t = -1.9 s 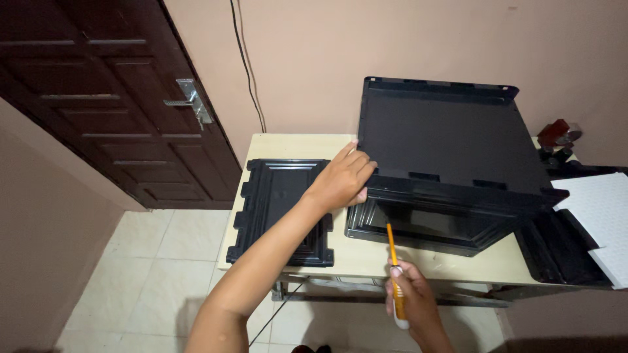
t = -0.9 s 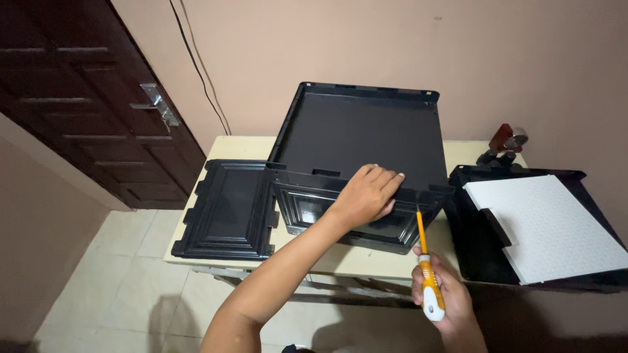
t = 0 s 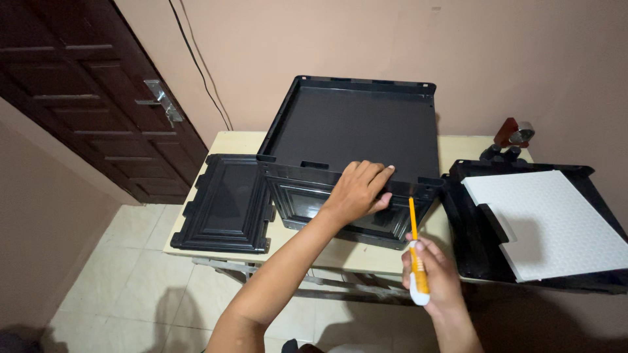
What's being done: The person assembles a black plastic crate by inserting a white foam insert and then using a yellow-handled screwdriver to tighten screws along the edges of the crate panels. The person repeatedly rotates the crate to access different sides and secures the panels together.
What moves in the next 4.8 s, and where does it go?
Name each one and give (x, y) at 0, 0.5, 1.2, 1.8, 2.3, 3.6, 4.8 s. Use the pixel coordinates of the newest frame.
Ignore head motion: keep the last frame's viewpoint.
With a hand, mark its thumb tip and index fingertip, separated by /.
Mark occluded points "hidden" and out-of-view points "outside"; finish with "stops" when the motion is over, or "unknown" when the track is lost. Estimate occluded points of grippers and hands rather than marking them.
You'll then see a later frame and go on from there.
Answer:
black plastic crate: (354, 159) (355, 160) (355, 159) (354, 158) (350, 156) (338, 153) (337, 153)
yellow and white screwdriver: (416, 249) (416, 246) (407, 238) (400, 238) (383, 262) (356, 227) (303, 221)
left hand: (388, 195)/(390, 167) (390, 197)/(391, 168) (392, 198)/(391, 169) (392, 196)/(389, 166) (337, 184)/(321, 155) (281, 180)/(264, 153) (269, 177)/(260, 157)
right hand: (416, 244)/(406, 238) (423, 238)/(404, 234) (409, 228)/(401, 226) (394, 236)/(396, 228) (384, 264)/(374, 250) (353, 233)/(356, 221) (302, 216)/(297, 213)

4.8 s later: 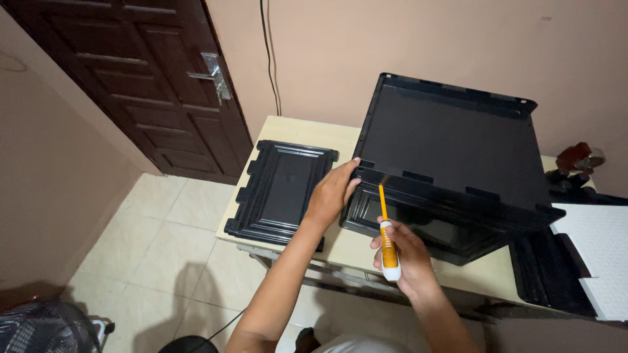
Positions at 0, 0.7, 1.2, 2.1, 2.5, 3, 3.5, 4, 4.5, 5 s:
black plastic crate: (447, 169) (446, 170) (449, 172) (440, 175) (443, 175) (448, 173) (444, 180) (473, 182) (461, 175) (459, 183)
yellow and white screwdriver: (387, 231) (358, 226) (372, 245) (500, 265) (528, 243) (540, 181) (533, 169) (585, 222) (542, 293) (473, 320)
left hand: (359, 181)/(355, 159) (358, 180)/(355, 157) (359, 181)/(356, 159) (355, 147)/(345, 130) (359, 166)/(363, 139) (444, 223)/(386, 197) (496, 252)/(423, 229) (395, 205)/(368, 163) (434, 234)/(443, 194) (474, 243)/(498, 219)
right hand: (388, 227)/(377, 221) (348, 231)/(357, 222) (364, 253)/(372, 240) (498, 249)/(512, 246) (518, 229)/(523, 231) (556, 156)/(539, 164) (540, 139)/(523, 148) (588, 207)/(569, 197) (540, 281)/(539, 272) (477, 318)/(473, 297)

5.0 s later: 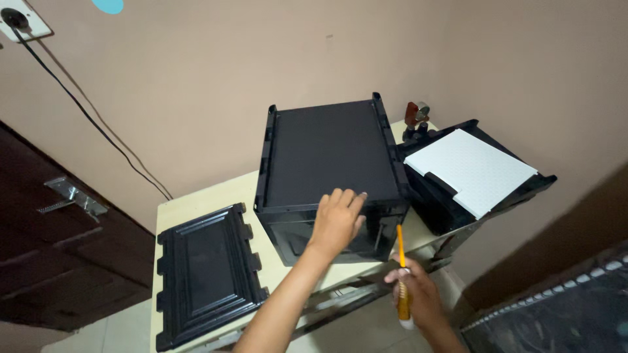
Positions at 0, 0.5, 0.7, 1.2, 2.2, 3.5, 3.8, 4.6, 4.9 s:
black plastic crate: (329, 180) (336, 178) (335, 179) (336, 183) (332, 186) (327, 194) (329, 188) (336, 171) (332, 170)
yellow and white screwdriver: (402, 275) (406, 265) (403, 265) (408, 253) (403, 246) (434, 250) (410, 226) (425, 164) (413, 133)
left hand: (362, 218)/(365, 192) (365, 215)/(361, 199) (364, 215)/(362, 199) (364, 217)/(359, 202) (362, 217)/(357, 201) (287, 208)/(260, 186) (272, 180)/(260, 184) (296, 195)/(278, 199) (335, 202)/(307, 209)
right hand: (403, 271)/(394, 257) (407, 259)/(391, 251) (402, 259)/(388, 250) (403, 261)/(405, 240) (398, 253)/(401, 229) (422, 237)/(422, 237) (405, 205)/(401, 217) (419, 153)/(416, 159) (405, 126)/(405, 129)

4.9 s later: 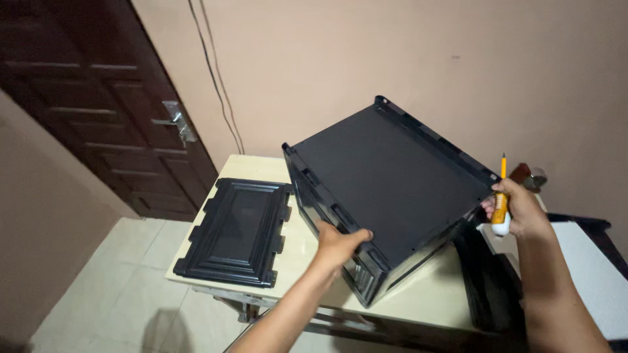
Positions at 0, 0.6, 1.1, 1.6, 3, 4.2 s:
black plastic crate: (383, 196) (384, 202) (384, 195) (373, 204) (380, 210) (380, 210)
yellow and white screwdriver: (501, 198) (473, 166) (500, 183) (446, 315) (442, 329) (440, 326)
left hand: (368, 230)/(340, 221) (431, 249)/(360, 253) (394, 252)/(365, 212) (398, 258)/(392, 233) (435, 267)/(437, 243) (436, 266)/(438, 244)
right hand: (496, 187)/(494, 190) (467, 155)/(469, 159) (504, 168)/(489, 171) (450, 305)/(438, 295) (448, 303)/(436, 310) (444, 295)/(436, 311)

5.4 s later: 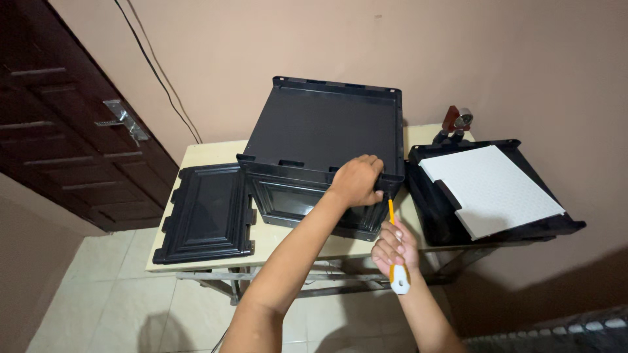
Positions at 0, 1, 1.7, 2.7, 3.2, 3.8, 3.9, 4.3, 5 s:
yellow and white screwdriver: (395, 245) (386, 240) (434, 226) (376, 247) (276, 230) (266, 222) (265, 221) (256, 223) (250, 223)
left hand: (380, 193)/(376, 174) (380, 193)/(375, 173) (376, 193)/(377, 173) (236, 167)/(235, 151) (239, 163)/(243, 153) (246, 162)/(254, 165) (246, 162)/(253, 165) (251, 162)/(253, 166) (252, 159)/(262, 162)
right hand: (397, 217)/(401, 236) (386, 211)/(381, 230) (406, 205)/(417, 227) (361, 241)/(357, 241) (268, 221)/(261, 217) (263, 208)/(257, 217) (262, 209)/(256, 218) (256, 211)/(249, 217) (253, 208)/(244, 216)

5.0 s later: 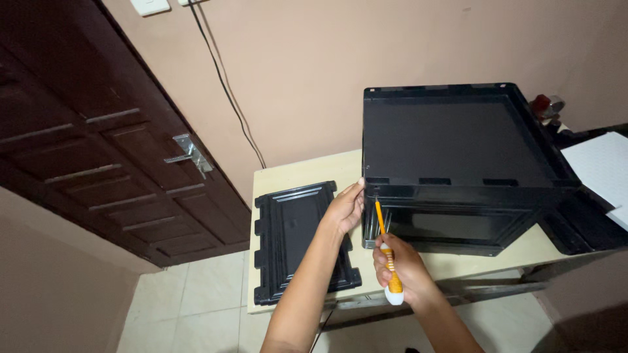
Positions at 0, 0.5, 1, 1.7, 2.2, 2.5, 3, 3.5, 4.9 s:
black plastic crate: (455, 171) (455, 171) (455, 170) (451, 168) (454, 169) (460, 171) (469, 169) (478, 167) (465, 165)
yellow and white screwdriver: (387, 252) (393, 255) (388, 255) (416, 252) (483, 253) (474, 261) (491, 261) (571, 263) (552, 248)
left hand: (362, 179)/(372, 181) (363, 181)/(370, 185) (363, 181)/(370, 184) (362, 179)/(368, 184) (397, 186)/(376, 163) (456, 207)/(458, 175) (458, 204)/(460, 178) (498, 205)/(504, 172) (522, 198)/(532, 179)
right hand: (386, 235)/(378, 244) (394, 237)/(387, 247) (389, 236)/(378, 248) (417, 235)/(406, 246) (483, 238)/(478, 244) (473, 243)/(464, 256) (486, 242)/(479, 257) (568, 245)/(558, 258) (548, 226)/(548, 236)

